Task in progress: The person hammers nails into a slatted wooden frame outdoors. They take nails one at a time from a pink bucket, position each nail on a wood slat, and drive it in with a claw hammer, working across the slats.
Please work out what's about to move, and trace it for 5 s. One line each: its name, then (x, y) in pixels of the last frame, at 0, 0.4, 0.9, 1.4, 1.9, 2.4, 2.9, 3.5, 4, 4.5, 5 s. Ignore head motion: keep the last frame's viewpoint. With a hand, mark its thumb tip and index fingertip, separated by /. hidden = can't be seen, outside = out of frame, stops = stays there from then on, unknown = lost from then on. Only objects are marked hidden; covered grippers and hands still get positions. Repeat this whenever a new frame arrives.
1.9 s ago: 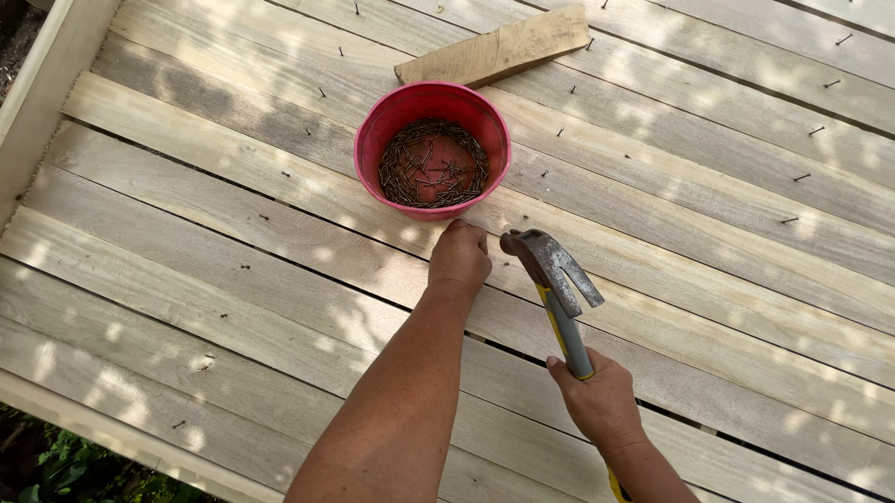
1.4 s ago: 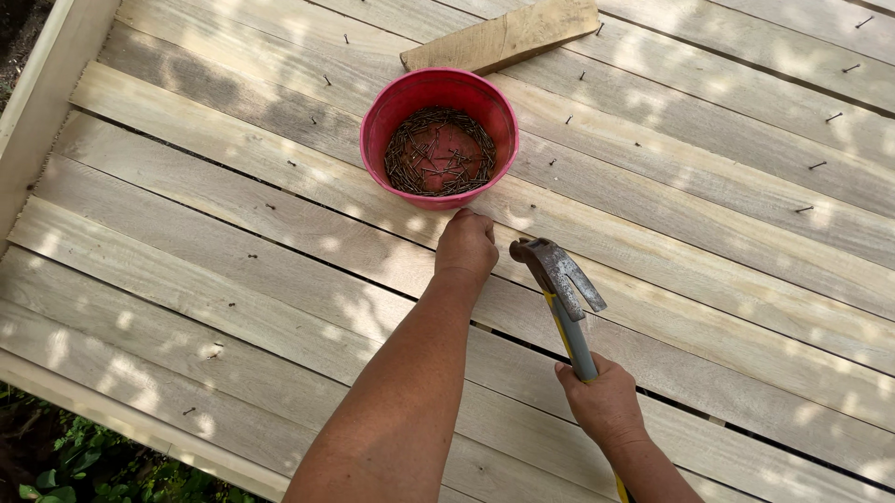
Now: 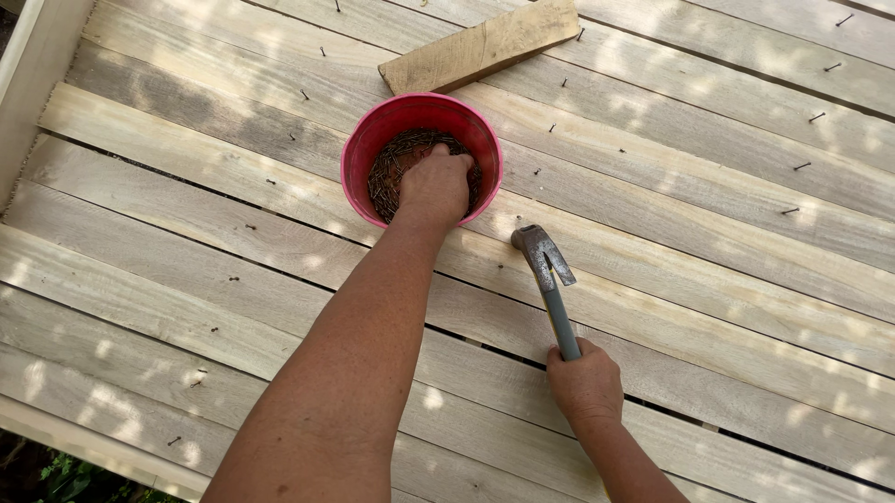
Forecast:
pink bucket of nails: (422, 162) (421, 172) (422, 181) stops
small steel nail: hidden hidden hidden hidden hidden (450, 211) (433, 203) (461, 217) (474, 242) (429, 186) (499, 269)
left hand: (454, 185)/(468, 170) (455, 195)/(469, 173) (455, 218)/(460, 206) (440, 223)/(434, 207) (432, 223)/(418, 209) (444, 219)/(442, 208) (432, 209)/(438, 194) (464, 227)/(465, 219) (481, 253)/(490, 230) (437, 180)/(442, 163) (496, 265)/(505, 257)
right hand: (553, 348)/(557, 363) (553, 349)/(558, 363) (553, 347)/(557, 356) (553, 345)/(560, 351) (551, 346)/(559, 351) (552, 345)/(559, 352) (555, 342)/(561, 356) (554, 339)/(563, 353) (556, 342)/(566, 351) stops

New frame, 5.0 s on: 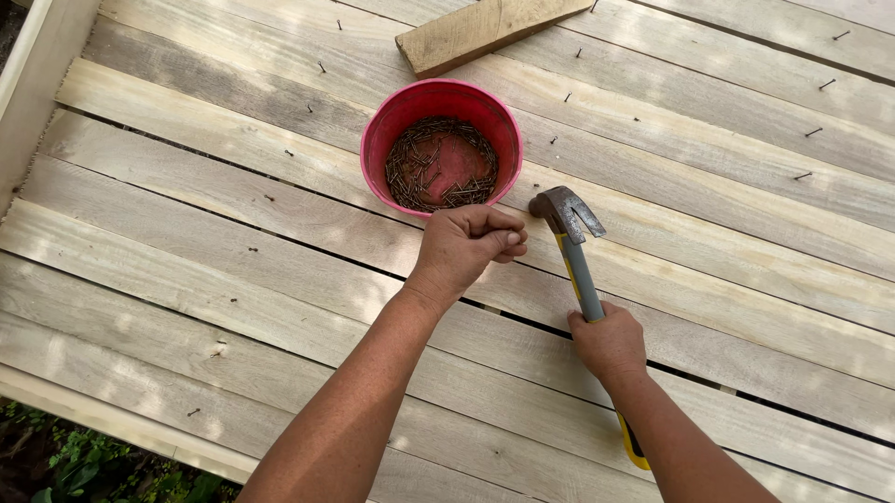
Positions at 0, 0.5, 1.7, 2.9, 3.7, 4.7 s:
claw hammer with grey and yellow handle: (580, 274) (581, 323) (561, 339) (578, 326) (571, 317) (557, 314)
small steel nail: (519, 233) (503, 272) hidden hidden (502, 281) (502, 281)
left hand: (514, 232)/(523, 224) (502, 270)/(503, 265) (473, 274)/(477, 273) (471, 255)/(472, 264) (485, 255)/(484, 256) (466, 195)/(490, 178)
right hand: (570, 313)/(582, 323) (568, 366)/(580, 383) (553, 385)/(567, 395) (556, 374)/(571, 393) (558, 358)/(571, 366) (565, 356)/(571, 364)

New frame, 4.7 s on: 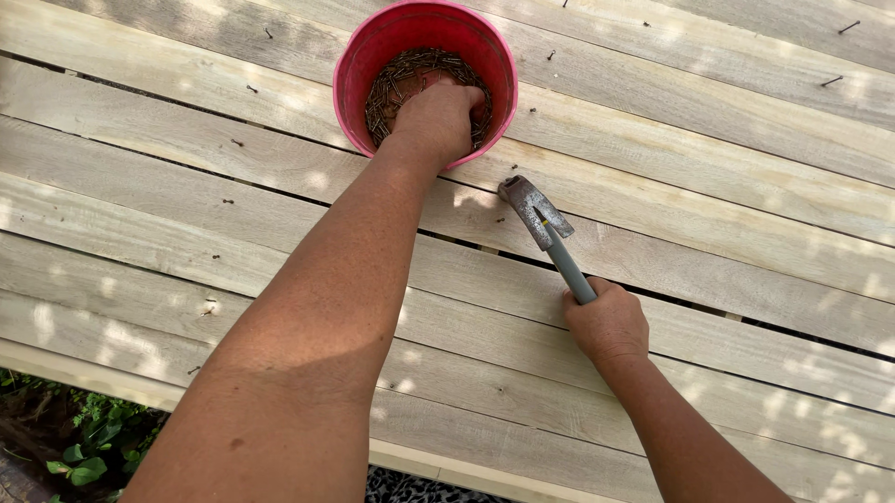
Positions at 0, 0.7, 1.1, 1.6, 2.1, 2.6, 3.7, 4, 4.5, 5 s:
claw hammer with grey and yellow handle: (558, 251) (558, 250) (559, 244) (566, 237) (568, 275) (573, 300) (567, 308) (558, 311) (573, 312) (559, 302)
small steel nail: hidden (461, 121) (439, 118) (457, 179) (474, 234) (464, 253) (482, 261) (476, 259) hidden hidden
left hand: (456, 128)/(481, 107) (460, 122)/(470, 118) (434, 125)/(440, 119) (428, 138)/(431, 129) (468, 228)/(478, 221) (463, 254)/(470, 253) (485, 266)/(483, 267) (479, 265)/(479, 266) (450, 261)/(454, 262) (448, 261)/(455, 263)
right hand: (566, 293)/(573, 301) (568, 290)/(574, 291) (566, 288)/(574, 291) (562, 282)/(573, 285) (569, 321)/(586, 323) (575, 345)/(592, 352) (566, 350)/(581, 347) (567, 352)/(580, 351) (570, 345)/(577, 349) (577, 341)/(584, 340)

